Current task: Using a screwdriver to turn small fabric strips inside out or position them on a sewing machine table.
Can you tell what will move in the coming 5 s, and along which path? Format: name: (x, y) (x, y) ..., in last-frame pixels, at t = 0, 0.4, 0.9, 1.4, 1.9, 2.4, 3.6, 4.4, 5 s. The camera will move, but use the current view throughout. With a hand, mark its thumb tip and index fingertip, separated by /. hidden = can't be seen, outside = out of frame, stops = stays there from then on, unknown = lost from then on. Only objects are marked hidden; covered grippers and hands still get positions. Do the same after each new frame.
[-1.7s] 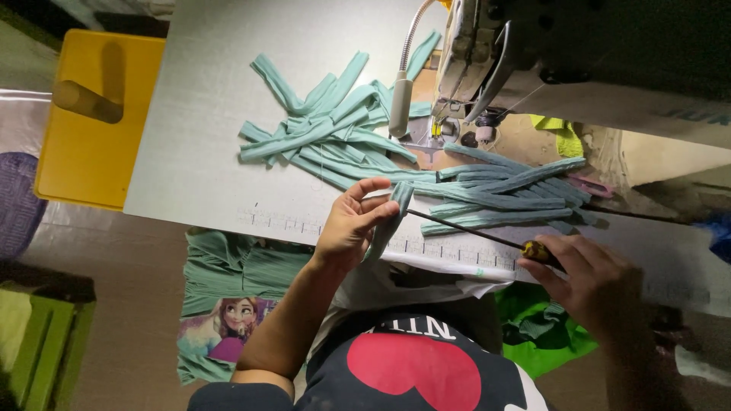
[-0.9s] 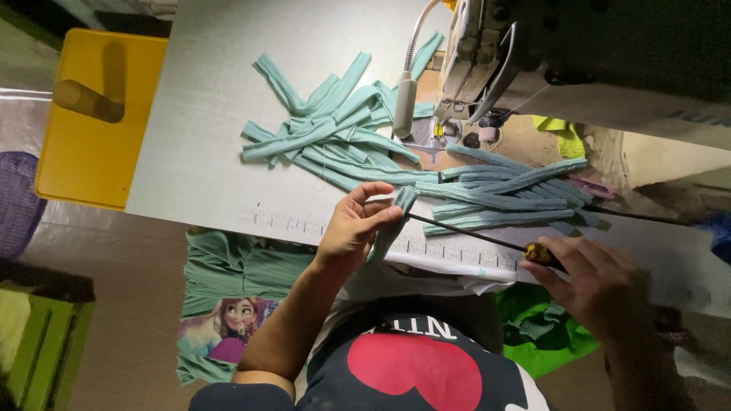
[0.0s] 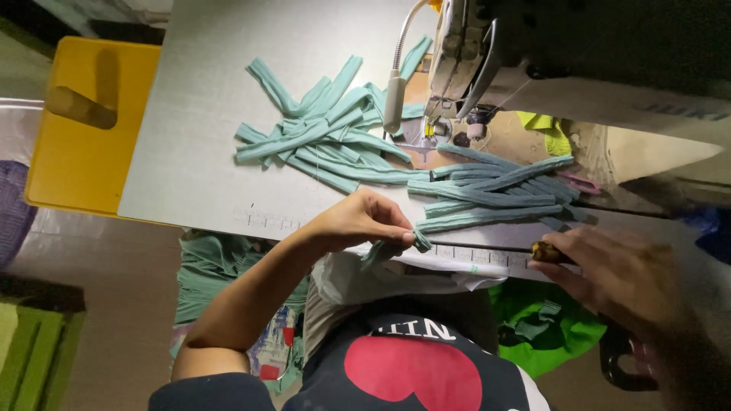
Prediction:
screwdriver with yellow and black handle: (516, 250) (509, 252) (480, 246) (418, 241) (395, 237) (392, 249) (389, 243) (388, 243) (413, 243)
mint green fabric strip: (394, 245) (384, 254) (398, 216) (357, 186) (316, 155) (316, 157) (337, 191) (330, 189) (362, 200)
left hand: (410, 238)/(410, 240) (428, 256)/(433, 253) (407, 230)/(419, 225) (334, 164)/(368, 165) (332, 159)/(346, 150) (337, 178)/(361, 197) (311, 172)/(348, 176) (308, 186)/(353, 181) (379, 213)/(398, 209)
right hand: (537, 273)/(546, 243) (527, 271)/(536, 237) (498, 266)/(504, 243) (441, 276)/(438, 248) (414, 265)/(406, 248) (415, 272)/(391, 279) (414, 275)/(400, 272) (413, 276)/(400, 270) (446, 267)/(417, 285)

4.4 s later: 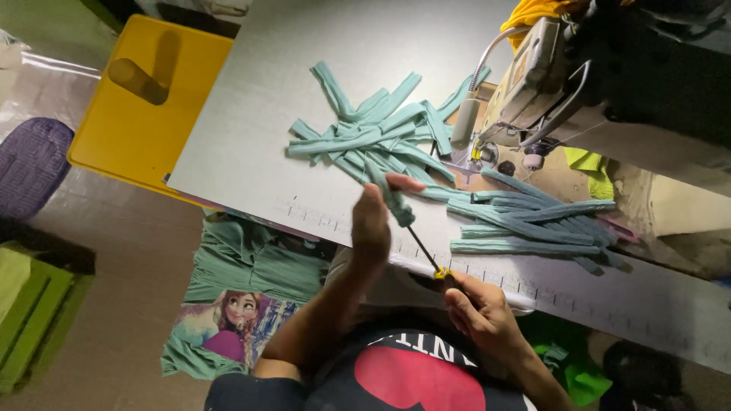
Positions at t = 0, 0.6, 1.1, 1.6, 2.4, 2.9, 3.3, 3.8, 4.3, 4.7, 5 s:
screwdriver with yellow and black handle: (428, 256) (452, 260) (446, 239) (456, 291) (675, 311) (689, 289) (688, 312) (518, 267) (525, 252) stops
mint green fabric strip: (391, 194) (422, 210) (443, 235) (355, 214) (526, 321) hidden hidden hidden hidden hidden hidden
mint green fabric strip: (434, 120) (434, 120) (434, 120) (434, 120) (434, 120) (432, 115) (387, 70) (402, 228) (410, 226) stops
left hand: (372, 188)/(413, 190) (438, 225)/(455, 224) (452, 244)/(479, 262) (331, 150)/(337, 182) (497, 372)/(534, 294) (432, 142)/(439, 151) (366, 47)/(365, 32) (409, 219)/(415, 196) (418, 217)/(414, 192) stops
right hand: (450, 292)/(435, 284) (483, 289)/(449, 302) (476, 322)/(468, 313) (486, 328)/(466, 325) (545, 376)/(582, 353) (622, 268)/(646, 278) (606, 291)/(628, 310) (539, 296)/(549, 276) (547, 278)/(566, 251) stops

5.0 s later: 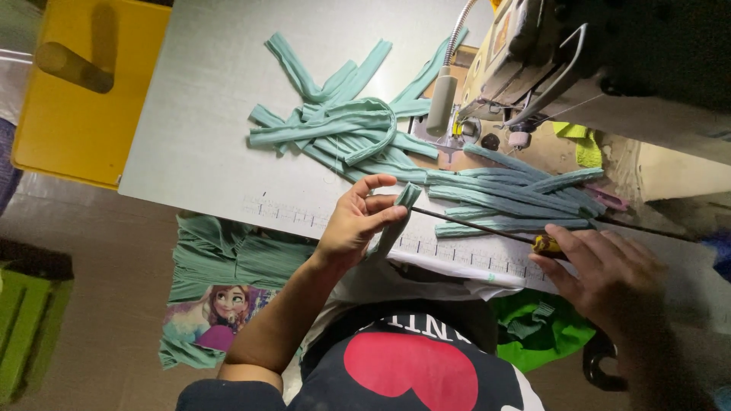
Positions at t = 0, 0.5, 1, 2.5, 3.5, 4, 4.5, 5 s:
screwdriver with yellow and black handle: (511, 236) (535, 255) (536, 255) (538, 266) (509, 255) (438, 242) (420, 237) (403, 239)
mint green fabric strip: (393, 225) (401, 247) (413, 251) (430, 272) (403, 223) (395, 176) (371, 135) (372, 189)
left hand: (401, 211)/(394, 182) (411, 245)/(415, 236) (424, 245)/(434, 219) (430, 271)/(440, 265) (442, 194)/(449, 173) (373, 159)/(405, 173) (401, 200)/(419, 218) (396, 220)/(406, 238)
right hand: (534, 261)/(553, 229) (567, 280)/(580, 238) (566, 273)/(579, 245) (576, 281)/(575, 251) (533, 282)/(532, 263) (454, 280)/(454, 256) (439, 262)/(413, 270) (421, 264)/(411, 278)

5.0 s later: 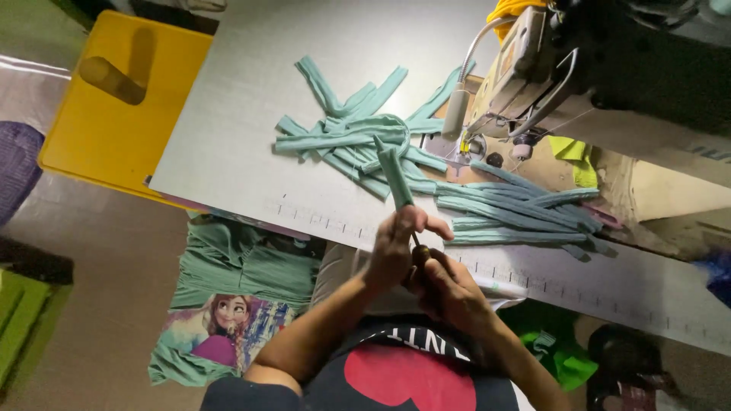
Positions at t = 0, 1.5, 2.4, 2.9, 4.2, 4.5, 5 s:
screwdriver with yellow and black handle: (413, 237) (464, 300) (674, 296) (703, 299) (513, 231) (508, 225) (507, 224)
mint green fabric strip: (394, 177) (236, 144) (523, 271) hidden hidden hidden hidden
mint green fabric strip: (439, 98) (439, 98) (439, 98) (451, 77) (393, 217) stops
left hand: (410, 213)/(418, 233) (263, 145)/(281, 164) (444, 261)/(460, 258) (435, 78)/(432, 83) (407, 196)/(407, 173) (407, 192)/(404, 174) (405, 195)/(399, 179)
right hand: (430, 260)/(419, 275) (463, 332)/(456, 323) (603, 286)/(643, 292) (617, 260)/(636, 282) (532, 253)/(551, 226) (528, 246)/(547, 219) (524, 242)/(542, 217)

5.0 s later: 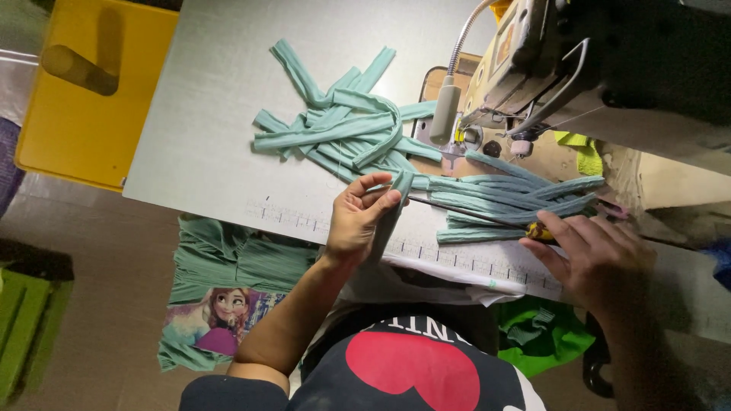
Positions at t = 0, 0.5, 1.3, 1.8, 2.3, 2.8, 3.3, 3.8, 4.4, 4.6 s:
screwdriver with yellow and black handle: (506, 224) (520, 236) (524, 262) (532, 248) (524, 242) (440, 260) (427, 253) (415, 259) (444, 258) (419, 261)
mint green fabric strip: (388, 219) (392, 234) (411, 265) (407, 247) (427, 181) (407, 204) (384, 179) (374, 198) (440, 223) (406, 248)
left hand: (395, 196)/(389, 178) (413, 224)/(416, 201) (455, 269)/(459, 263) (431, 245)/(438, 237) (416, 209)/(443, 235) (403, 181)/(432, 202) (390, 191)/(409, 213) (383, 192)/(405, 211) (444, 247)/(468, 268) (387, 195)/(411, 208)
right hand: (524, 243)/(544, 216) (548, 259)/(559, 218) (538, 280)/(542, 246) (551, 273)/(561, 239) (537, 275)/(551, 251) (451, 288)/(434, 297) (431, 284)/(433, 270) (424, 289)/(412, 292) (446, 265)/(424, 287) (433, 288)/(413, 298)

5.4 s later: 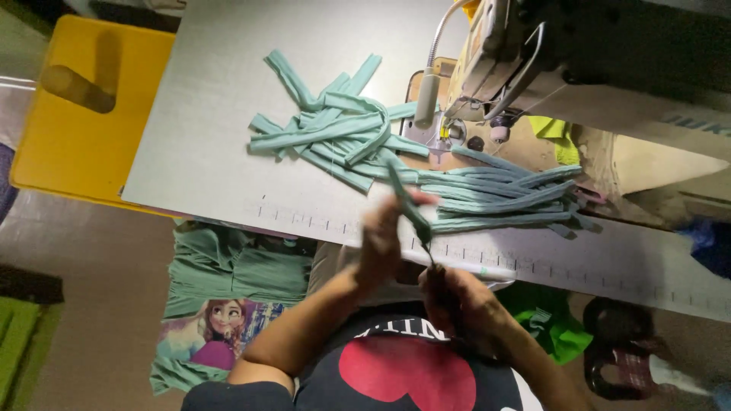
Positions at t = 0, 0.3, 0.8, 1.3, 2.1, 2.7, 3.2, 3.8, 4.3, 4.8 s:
screwdriver with yellow and black handle: (428, 250) (444, 216) (492, 277) (578, 274) (648, 239) (534, 247) (516, 221) (510, 214) (510, 215) (521, 230)
mint green fabric strip: (409, 205) (445, 216) (377, 199) (489, 279) hidden hidden hidden hidden hidden hidden
mint green fabric strip: (385, 118) (385, 118) (385, 118) (385, 118) (374, 112) (318, 293) (386, 209) (392, 208) (395, 208) (392, 240)
left hand: (401, 207)/(426, 202) (443, 236)/(461, 238) (371, 232)/(366, 223) (489, 291)/(471, 293) (383, 147)/(357, 144) (343, 254)/(351, 241) (389, 192)/(395, 191) (396, 195)/(393, 177) (401, 197)/(395, 182) (441, 231)/(441, 223)
right hand: (443, 265)/(423, 289) (470, 246)/(455, 276) (453, 307)/(479, 297) (483, 274)/(495, 284) (583, 217)/(607, 232) (545, 268)/(553, 252) (532, 240)/(552, 218) (529, 232)/(550, 210) (531, 232)/(553, 210) (576, 247)/(559, 218)

